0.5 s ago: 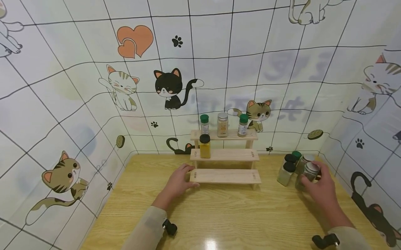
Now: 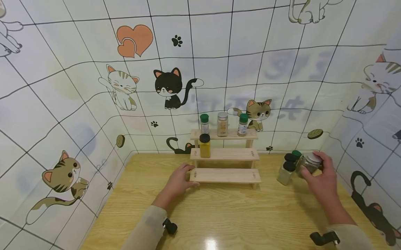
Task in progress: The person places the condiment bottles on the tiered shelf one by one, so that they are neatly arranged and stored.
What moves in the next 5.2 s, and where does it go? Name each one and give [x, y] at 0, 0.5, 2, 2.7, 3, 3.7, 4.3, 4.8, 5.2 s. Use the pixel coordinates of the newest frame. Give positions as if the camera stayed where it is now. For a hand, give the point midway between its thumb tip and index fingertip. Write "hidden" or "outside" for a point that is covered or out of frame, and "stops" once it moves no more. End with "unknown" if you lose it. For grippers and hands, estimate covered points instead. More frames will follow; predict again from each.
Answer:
silver-lidded jar of dark herbs: [309, 165] [283, 154] [223, 147] stops
right hand: [311, 160] [285, 150] [223, 140] [225, 140] [230, 140] [286, 149] [315, 154] [308, 155] [310, 158]

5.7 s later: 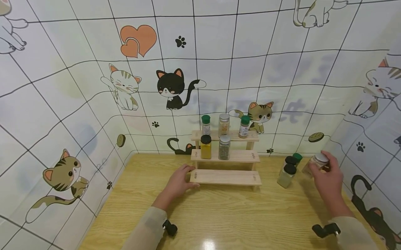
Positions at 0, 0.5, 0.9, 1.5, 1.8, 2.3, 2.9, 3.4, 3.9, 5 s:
silver-lidded jar of pinkish seasoning: [316, 165] [302, 157] [290, 153] [271, 149] [261, 148] [250, 148] [244, 149] stops
right hand: [319, 156] [304, 150] [289, 147] [270, 142] [261, 141] [250, 140] [244, 141] [248, 140] [283, 152] [293, 171]

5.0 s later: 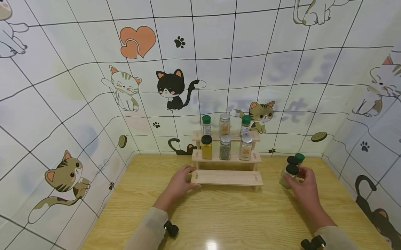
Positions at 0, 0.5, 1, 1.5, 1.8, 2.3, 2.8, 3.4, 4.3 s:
black-lidded jar of pale green powder: [289, 176] [289, 177] [283, 173] [268, 170] [251, 168] [230, 169] [212, 170] [205, 171] [205, 171]
right hand: [295, 171] [292, 173] [286, 170] [269, 168] [253, 164] [231, 163] [213, 166] [206, 167] [215, 171]

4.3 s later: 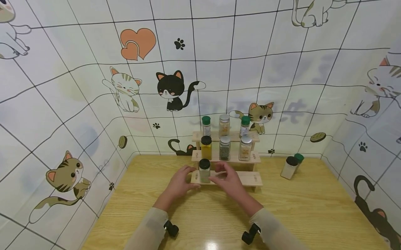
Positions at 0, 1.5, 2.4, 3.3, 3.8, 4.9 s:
black-lidded jar of white powder: [289, 167] [290, 167] [291, 168] [287, 167] [276, 168] [233, 169]
right hand: [214, 171] [295, 164] [292, 164] [289, 163] [278, 164] [235, 165]

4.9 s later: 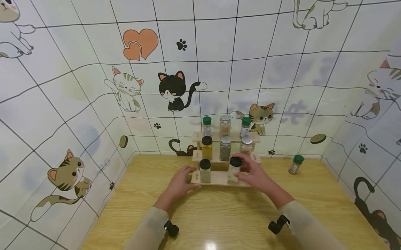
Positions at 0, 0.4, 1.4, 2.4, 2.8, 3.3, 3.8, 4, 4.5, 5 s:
black-lidded jar of white powder: [234, 169] [227, 171] stops
small green-capped spice bottle: [296, 165] [296, 165] [296, 165] [296, 165] [296, 165] [296, 164] [298, 163] [297, 163] [289, 164] [280, 164]
right hand: [236, 166] [228, 167] [226, 166] [281, 166] [304, 163] [302, 160] [299, 159] [299, 159] [290, 159] [280, 161]

